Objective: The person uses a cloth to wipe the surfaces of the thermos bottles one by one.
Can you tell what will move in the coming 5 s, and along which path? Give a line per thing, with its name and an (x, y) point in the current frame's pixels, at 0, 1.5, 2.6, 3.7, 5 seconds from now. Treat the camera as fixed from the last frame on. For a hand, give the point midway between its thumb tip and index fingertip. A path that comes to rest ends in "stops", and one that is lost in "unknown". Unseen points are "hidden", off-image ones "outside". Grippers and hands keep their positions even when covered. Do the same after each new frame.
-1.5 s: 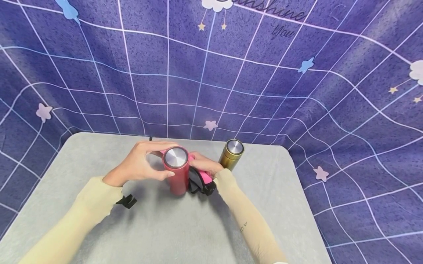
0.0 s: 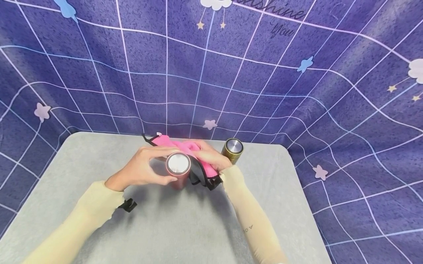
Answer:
red thermos bottle: (178, 172) (171, 152) (175, 156) (179, 159) (173, 154)
pink and gray cloth: (196, 161) (189, 169) (192, 175) (165, 189) (161, 192)
left hand: (172, 166) (163, 147) (168, 146) (169, 143) (165, 141)
right hand: (175, 150) (166, 178) (155, 177) (161, 183) (161, 179)

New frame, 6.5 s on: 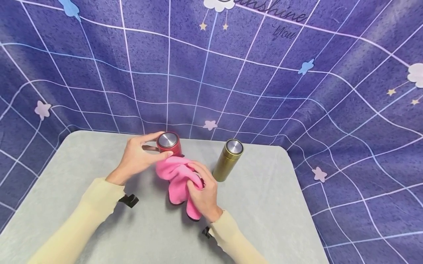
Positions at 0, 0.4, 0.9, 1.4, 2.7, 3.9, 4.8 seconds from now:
red thermos bottle: (171, 153) (169, 154) (169, 164) (169, 166) (171, 170) (171, 166) (170, 159)
pink and gray cloth: (179, 182) (187, 180) (194, 171) (192, 166) (178, 154) (193, 172) (187, 173)
left hand: (163, 143) (161, 145) (163, 150) (164, 153) (166, 163) (165, 162) (165, 157)
right hand: (185, 171) (196, 172) (203, 162) (198, 153) (160, 149) (177, 147) (174, 161)

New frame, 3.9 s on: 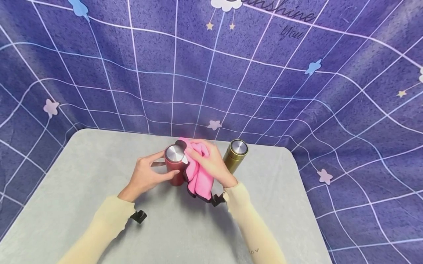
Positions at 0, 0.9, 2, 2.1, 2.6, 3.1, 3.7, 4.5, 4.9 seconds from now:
red thermos bottle: (176, 166) (175, 158) (171, 163) (171, 163) (174, 166) (174, 166) (174, 164) (172, 149) (171, 148)
pink and gray cloth: (198, 172) (191, 172) (185, 168) (186, 168) (198, 168) (199, 171) (196, 177) (197, 186) (193, 187)
left hand: (170, 161) (170, 156) (169, 159) (169, 161) (173, 164) (170, 164) (169, 163) (163, 145) (162, 145)
right hand: (182, 147) (179, 160) (173, 154) (173, 152) (180, 147) (185, 148) (185, 153) (195, 161) (194, 161)

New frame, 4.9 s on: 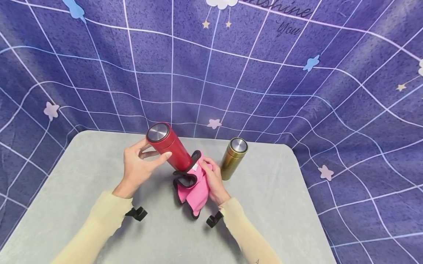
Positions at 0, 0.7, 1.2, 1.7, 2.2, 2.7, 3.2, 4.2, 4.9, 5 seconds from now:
red thermos bottle: (170, 147) (170, 149) (170, 149) (171, 152) (172, 157) stops
pink and gray cloth: (194, 186) (195, 190) (193, 193) (194, 195) (195, 192) (196, 192) (196, 196) (193, 199) (196, 197) (197, 196)
left hand: (161, 145) (159, 147) (159, 147) (162, 151) (164, 155) (162, 158) (158, 156) (156, 154) (159, 158) (160, 158)
right hand: (194, 160) (193, 160) (188, 166) (189, 167) (192, 166) (190, 165) (191, 164) (189, 168) (196, 171) (197, 171)

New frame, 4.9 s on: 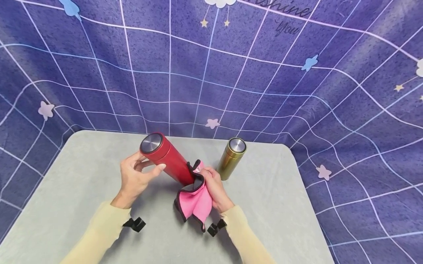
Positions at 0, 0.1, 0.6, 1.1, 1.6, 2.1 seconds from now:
pink and gray cloth: (194, 198) (196, 197) (203, 200) (224, 205) (250, 196) hidden
left hand: (157, 158) (157, 159) (161, 159) (165, 153) (167, 151) unknown
right hand: (194, 171) (195, 171) (199, 174) (217, 181) (242, 173) unknown

